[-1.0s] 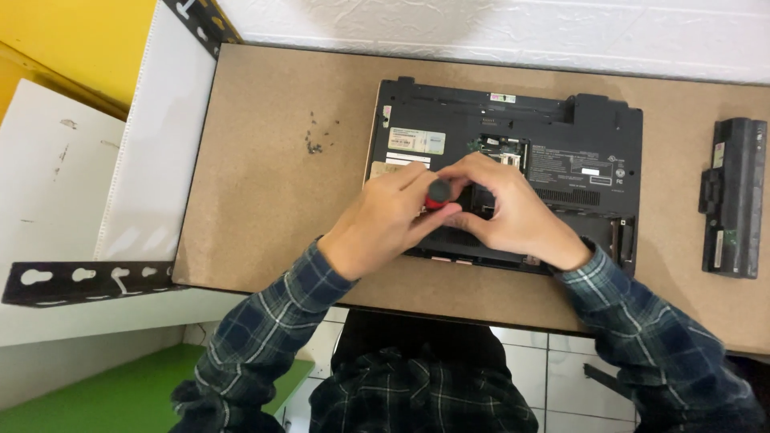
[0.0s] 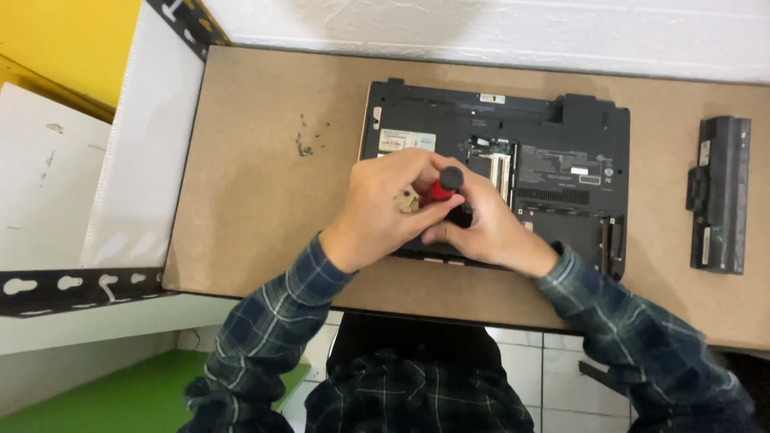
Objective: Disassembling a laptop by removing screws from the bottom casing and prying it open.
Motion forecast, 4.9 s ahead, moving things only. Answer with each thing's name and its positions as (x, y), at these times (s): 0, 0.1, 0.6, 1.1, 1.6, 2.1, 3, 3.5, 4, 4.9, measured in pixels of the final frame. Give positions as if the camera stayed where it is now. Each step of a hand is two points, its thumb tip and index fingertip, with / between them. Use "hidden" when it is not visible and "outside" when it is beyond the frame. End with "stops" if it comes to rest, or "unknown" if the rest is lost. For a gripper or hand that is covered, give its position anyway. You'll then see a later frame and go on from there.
red and black screwdriver: (443, 191) (439, 188) (446, 186) (428, 202) (440, 181) (433, 185) (417, 180) (359, 145) (321, 137) (318, 180)
left hand: (457, 199)/(444, 190) (460, 189)/(421, 190) (440, 195)/(454, 172) (439, 215)/(466, 168) (469, 217)/(432, 174) (456, 191)/(423, 184) (439, 198)/(421, 167) (371, 136)/(349, 112) (331, 121)/(316, 97) (395, 215)/(357, 192)
right hand: (418, 233)/(417, 159) (429, 193)/(423, 154) (430, 204)/(424, 141) (428, 212)/(411, 167) (436, 201)/(433, 125) (423, 199)/(441, 124) (454, 181)/(454, 115) (442, 192)/(424, 176) (444, 184)/(436, 177) (590, 186)/(627, 199)

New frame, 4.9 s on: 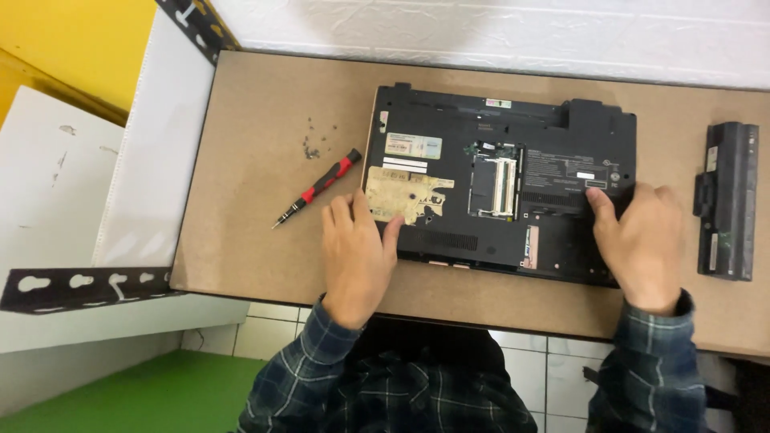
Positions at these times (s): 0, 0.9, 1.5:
left hand: (399, 217)/(362, 194) (405, 158)/(356, 114) (404, 121)/(393, 96)
right hand: (593, 191)/(630, 204) (601, 163)/(650, 194) (609, 167)/(629, 186)

